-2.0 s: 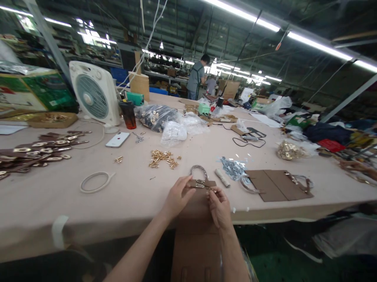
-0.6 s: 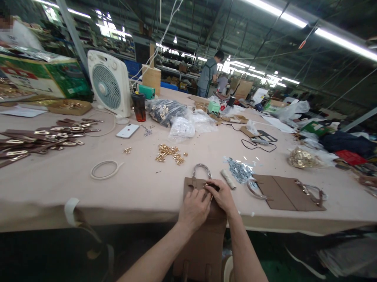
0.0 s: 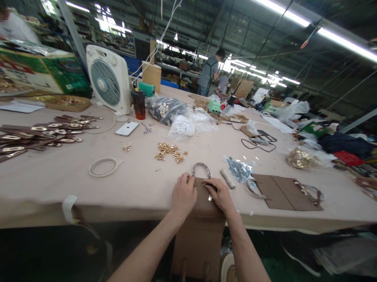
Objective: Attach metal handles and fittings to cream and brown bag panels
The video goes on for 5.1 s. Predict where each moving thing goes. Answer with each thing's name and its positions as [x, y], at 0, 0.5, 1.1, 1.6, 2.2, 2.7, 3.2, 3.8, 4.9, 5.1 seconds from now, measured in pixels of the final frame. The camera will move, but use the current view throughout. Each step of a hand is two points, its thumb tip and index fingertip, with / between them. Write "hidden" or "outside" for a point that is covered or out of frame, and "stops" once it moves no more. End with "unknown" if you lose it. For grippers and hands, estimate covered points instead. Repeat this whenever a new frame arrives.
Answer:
brown and cream bag panel with handles: [200, 227] [201, 227] [201, 226] [197, 225] [197, 222] [191, 222] [192, 214] [192, 206] [190, 215] [190, 217]
small gold fitting: hidden hidden hidden hidden hidden hidden hidden [173, 153] [187, 180] [190, 181]
left hand: [194, 188]/[195, 181] [193, 185]/[190, 179] [196, 185]/[193, 176] [197, 184]/[193, 175] [199, 183]/[194, 175] [196, 182]/[191, 170] [190, 181]/[193, 178] [186, 176]/[186, 174] [182, 172]/[186, 170] [182, 172]/[186, 170]
right hand: [206, 186]/[205, 182] [207, 186]/[204, 183] [206, 187]/[203, 182] [206, 186]/[201, 182] [207, 186]/[201, 182] [207, 196]/[200, 182] [206, 196]/[203, 182] [176, 154]/[173, 156] [190, 182]/[188, 180] [193, 185]/[191, 182]

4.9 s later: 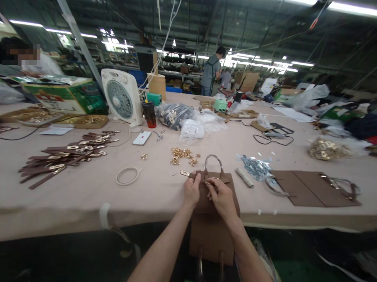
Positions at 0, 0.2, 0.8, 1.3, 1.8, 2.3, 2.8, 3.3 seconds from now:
right hand: [208, 184]/[206, 182] [212, 186]/[209, 184] [210, 182]/[211, 180] [208, 181]/[209, 179] [206, 181]/[206, 178] [202, 184]/[199, 179] [213, 172]/[211, 169] [191, 158]/[190, 154]

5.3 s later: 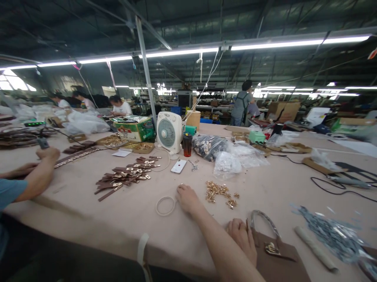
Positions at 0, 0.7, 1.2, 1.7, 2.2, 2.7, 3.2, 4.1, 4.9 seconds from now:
brown and cream bag panel with handles: [277, 270] outside outside outside outside outside outside outside outside
small gold fitting: hidden hidden hidden [240, 199] [299, 262] [312, 267] [309, 263] [304, 256] [303, 257]
right hand: [177, 196]/[176, 190] [183, 190]/[181, 187] [204, 189]/[201, 189] [242, 203]/[237, 195] [313, 271]/[294, 261] [320, 274]/[305, 260] [299, 264]/[291, 255] [308, 259]/[304, 257] [306, 262]/[304, 260]

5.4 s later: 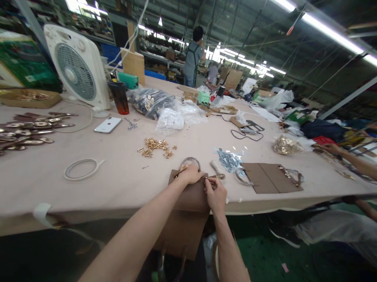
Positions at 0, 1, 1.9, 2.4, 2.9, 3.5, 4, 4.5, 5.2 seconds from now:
brown and cream bag panel with handles: [186, 213] [186, 211] [173, 213] [159, 207] [172, 222] [196, 215] [182, 219] [179, 220] [179, 220]
left hand: [205, 174]/[198, 177] [205, 170]/[199, 177] [182, 155]/[178, 167] [150, 137]/[173, 149] [155, 149]/[169, 153] [170, 188]/[168, 180] [160, 186]/[164, 175] [179, 183]/[182, 173] [182, 179]/[180, 171]
right hand: [207, 179]/[207, 180] [207, 178]/[207, 178] [223, 193]/[216, 187] [195, 177]/[179, 176] [197, 185]/[200, 167] [209, 186]/[207, 172] [195, 185]/[201, 172] [193, 186]/[194, 177] [186, 178]/[184, 173]

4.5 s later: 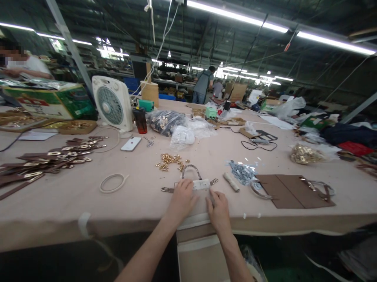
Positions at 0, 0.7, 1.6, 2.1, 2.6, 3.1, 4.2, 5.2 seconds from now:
brown and cream bag panel with handles: [197, 231] [198, 231] [196, 226] [198, 221] [201, 221] [198, 228] [194, 229] [194, 229]
small silver backing plate: hidden hidden hidden hidden hidden [245, 182] [192, 186] [192, 186]
left hand: [196, 195]/[197, 185] [197, 191]/[196, 183] [191, 184]/[195, 182] [194, 184]/[195, 181] [200, 189]/[197, 180] [198, 192]/[196, 181] [196, 191]/[193, 182] [195, 192]/[193, 182]
right hand: [209, 198]/[209, 189] [202, 190]/[199, 185] [196, 188]/[192, 186] [198, 187]/[196, 184] [247, 181]/[244, 177] [245, 182]/[246, 182] [194, 185]/[194, 187] [194, 185]/[194, 188]

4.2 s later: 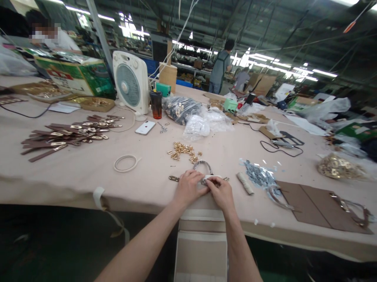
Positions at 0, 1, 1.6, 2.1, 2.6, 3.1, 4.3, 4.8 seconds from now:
brown and cream bag panel with handles: [202, 226] [202, 226] [202, 226] [205, 225] [205, 222] [209, 219] [204, 225] [203, 225]
small silver backing plate: [204, 181] [203, 181] [203, 181] [216, 180] hidden hidden hidden hidden
small silver backing plate: hidden hidden hidden hidden hidden hidden [246, 181] [220, 181]
left hand: [208, 187]/[206, 177] [207, 187]/[206, 177] [207, 187]/[206, 177] [210, 188]/[213, 177] [223, 189]/[220, 181] [225, 182]/[222, 183] [222, 190]/[219, 178] [222, 188]/[219, 178]
right hand: [207, 180]/[206, 182] [207, 180]/[206, 183] [209, 181]/[207, 179] [234, 193]/[231, 190] [227, 191]/[223, 186] [229, 191]/[225, 184] [248, 184]/[245, 180] [223, 180]/[220, 180]

